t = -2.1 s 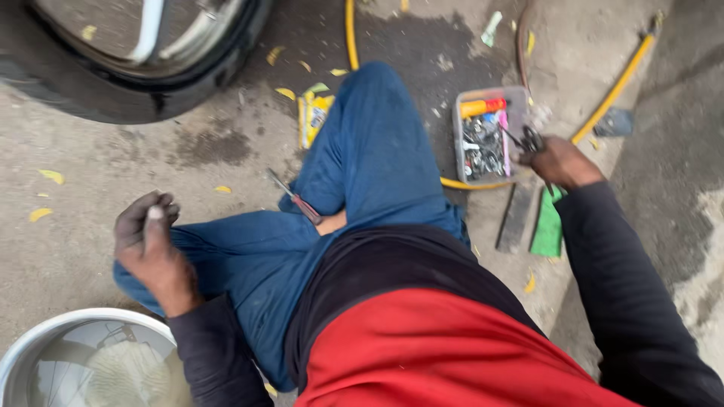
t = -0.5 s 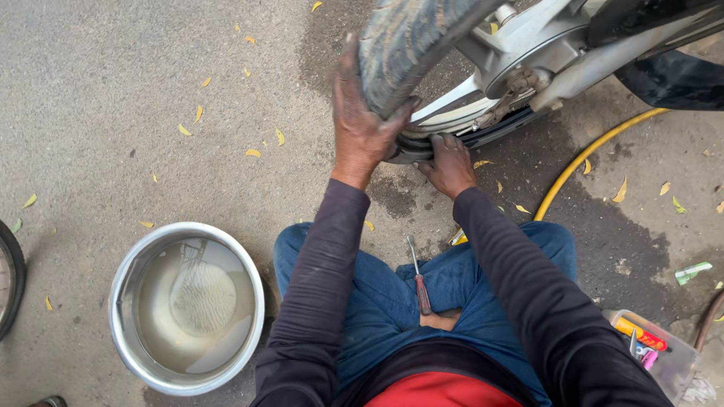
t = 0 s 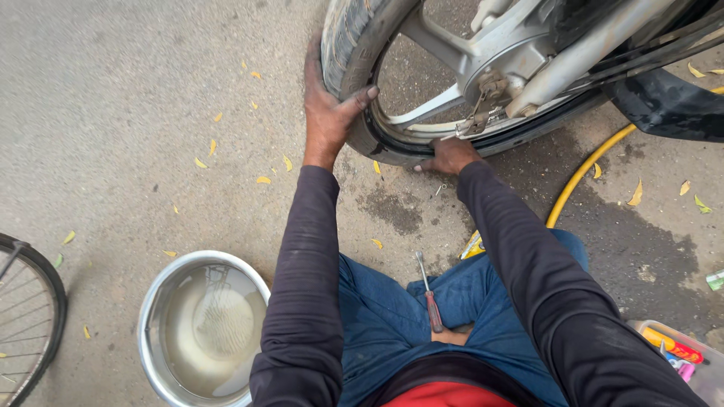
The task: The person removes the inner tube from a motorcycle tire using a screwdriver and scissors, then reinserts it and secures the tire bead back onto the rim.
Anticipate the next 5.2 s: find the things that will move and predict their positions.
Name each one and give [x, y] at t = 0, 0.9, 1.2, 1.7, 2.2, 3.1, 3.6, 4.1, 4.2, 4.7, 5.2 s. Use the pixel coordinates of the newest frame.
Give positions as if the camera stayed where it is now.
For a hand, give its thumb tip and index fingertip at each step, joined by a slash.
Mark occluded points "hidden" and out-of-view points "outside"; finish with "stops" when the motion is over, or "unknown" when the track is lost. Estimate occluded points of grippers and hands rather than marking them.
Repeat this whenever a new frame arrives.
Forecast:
motorcycle front wheel with tire: [458, 68] [451, 125] [447, 112] [448, 101] [461, 72] [448, 79] [476, 79] [444, 97] [443, 97] [468, 110] [444, 126]
left hand: [379, 96]/[318, 34] [358, 118]/[332, 80] [371, 142]/[328, 92] [315, 156]/[328, 133] [358, 147]/[326, 119] [336, 168]/[326, 132] [436, 2]/outside [321, 154]/[310, 103] [322, 162]/[314, 113] [363, 63]/[325, 32] [366, 94]/[346, 82]
right hand: [416, 170]/[434, 149] [385, 126]/[353, 114] [394, 198]/[398, 174] [411, 202]/[429, 177] [397, 199]/[411, 179] [442, 186]/[455, 163] [362, 182]/[369, 147] [463, 189]/[471, 170] [454, 189]/[464, 167] [400, 194]/[413, 173] [418, 194]/[420, 171]

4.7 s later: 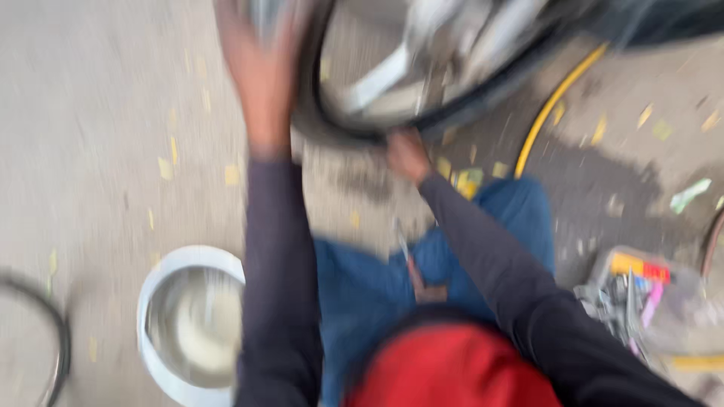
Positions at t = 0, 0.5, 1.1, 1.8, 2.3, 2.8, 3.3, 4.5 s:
motorcycle front wheel with tire: [419, 57] [402, 81] [402, 36] [400, 49] [403, 36] [398, 25] [413, 0] [409, 44]
black rubber inner tube: [662, 20] [662, 20] [662, 20] [662, 20] [662, 20] [662, 20] [662, 20] [321, 261]
left hand: [296, 23]/outside [308, 57]/[286, 48] [302, 120]/[286, 94] [288, 76]/[240, 22] [305, 101]/[261, 77] outside outside [144, 269]/[211, 203]
right hand: [371, 156]/[381, 133] [389, 153]/[390, 130] [423, 144]/[431, 129] [431, 141]/[432, 123] [422, 146]/[433, 129] [396, 143]/[400, 133] outside [420, 276]/[420, 242]

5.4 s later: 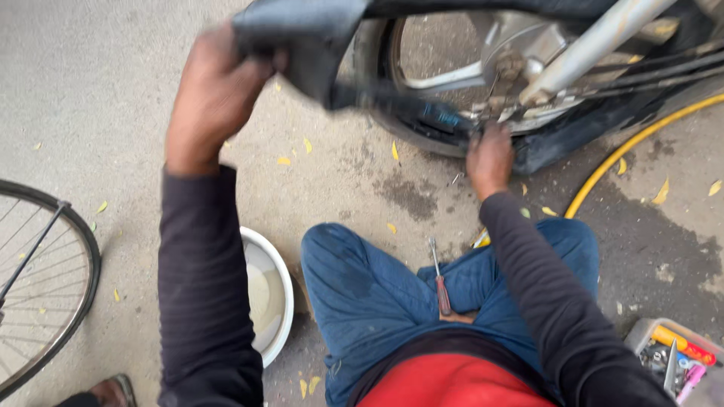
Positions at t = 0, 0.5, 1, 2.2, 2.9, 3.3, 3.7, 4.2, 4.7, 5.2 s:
motorcycle front wheel with tire: [486, 68] [497, 60] [505, 74] [524, 40] [520, 31] [513, 46] [514, 44] [515, 43] [506, 50] [513, 59]
black rubber inner tube: [362, 79] [557, 11] [505, 31] [511, 43] [498, 31] [488, 18] [464, 32] outside [486, 6] [456, 36]
left hand: [274, 62]/[278, 47] outside [442, 15]/outside [394, 37]/[343, 3] [395, 65]/[340, 19] [397, 90]/[340, 49] [392, 79]/[337, 42] [397, 82]/[338, 45] [396, 82]/[338, 45] [386, 84]/[331, 41]
right hand: [468, 138]/[479, 130] [437, 153]/[466, 124] [427, 154]/[460, 113] [404, 134]/[425, 116] [436, 48]/[447, 39] [407, 62]/[385, 62] [439, 87]/[470, 44] [457, 39]/[462, 17] [413, 52]/[373, 46] [373, 127]/[376, 102]

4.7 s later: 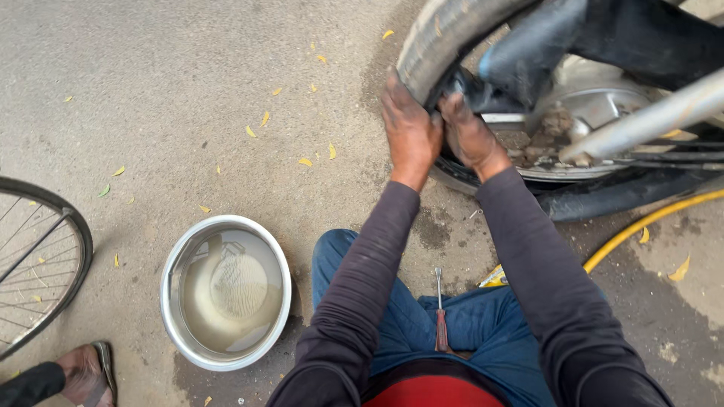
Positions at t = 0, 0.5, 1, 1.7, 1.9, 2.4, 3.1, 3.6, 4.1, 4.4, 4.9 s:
black rubber inner tube: [537, 51] [511, 70] [521, 131] [556, 49] [549, 59] [521, 70] [529, 70] [537, 66] [532, 72] [535, 79] [539, 78]
left hand: [437, 113]/[389, 70] [426, 113]/[382, 63] [437, 100]/[385, 56] [428, 101]/[384, 58] [427, 99]/[381, 56] [423, 98]/[384, 69] [424, 96]/[397, 58] [423, 103]/[386, 65] [423, 101]/[391, 65] [425, 98]/[394, 61] [424, 99]/[396, 61]
right hand: [464, 94]/[422, 75] [403, 150]/[411, 125] [411, 141]/[417, 115] [476, 58]/[450, 56] [459, 62]/[437, 54] [417, 154]/[427, 130] [426, 99]/[442, 85] [423, 105]/[450, 69] [429, 99]/[448, 73] [429, 106]/[451, 76] [425, 111]/[448, 73]

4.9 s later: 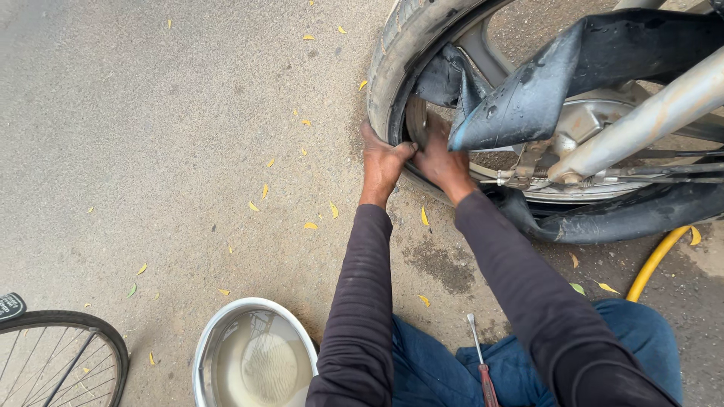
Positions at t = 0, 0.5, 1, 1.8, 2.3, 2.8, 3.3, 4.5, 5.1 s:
motorcycle front wheel with tire: [554, 124] [547, 128] [525, 138] [538, 127] [546, 132] [553, 128] [555, 125] [552, 121] [528, 133]
black rubber inner tube: [526, 96] [506, 107] [471, 121] [483, 111] [514, 104] [529, 96] [544, 93] [506, 107] [452, 123]
right hand: [416, 153]/[430, 112] [454, 123]/[430, 135] [455, 146]/[435, 132] [428, 145]/[419, 145] [414, 130]/[428, 97] [416, 146]/[437, 107] [418, 147]/[433, 112] [476, 147]/[443, 139] [454, 135]/[431, 124]

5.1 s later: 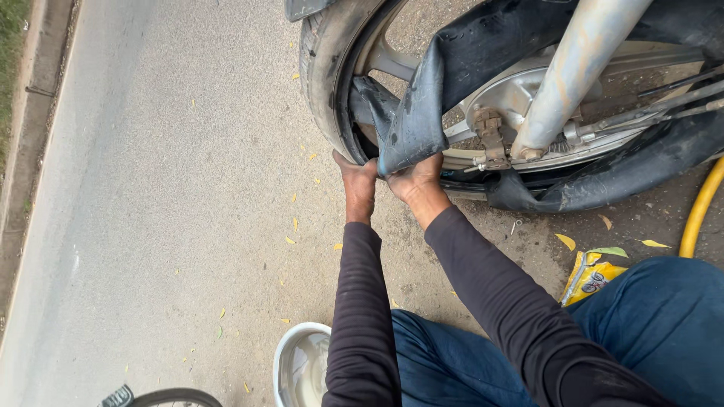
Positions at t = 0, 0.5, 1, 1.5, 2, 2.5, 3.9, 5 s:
motorcycle front wheel with tire: [503, 102] [499, 103] [503, 100] [498, 103] [497, 104] [500, 98] [521, 112] [452, 134]
black rubber inner tube: [421, 119] [426, 116] [437, 116] [422, 123] [413, 120] [419, 114] [488, 76] [488, 76]
left hand: [378, 154]/[344, 136] [381, 159]/[347, 137] [382, 157]/[349, 137] [379, 161]/[345, 138] [379, 157]/[345, 135] [379, 152]/[343, 131] [395, 136]/[343, 125] [386, 117]/[332, 106]
right hand: [430, 128]/[405, 125] [443, 120]/[420, 103] [440, 122]/[416, 109] [430, 125]/[398, 110] [419, 123]/[399, 128] [429, 115]/[394, 104] [518, 233]/[521, 225] [421, 96]/[419, 86]

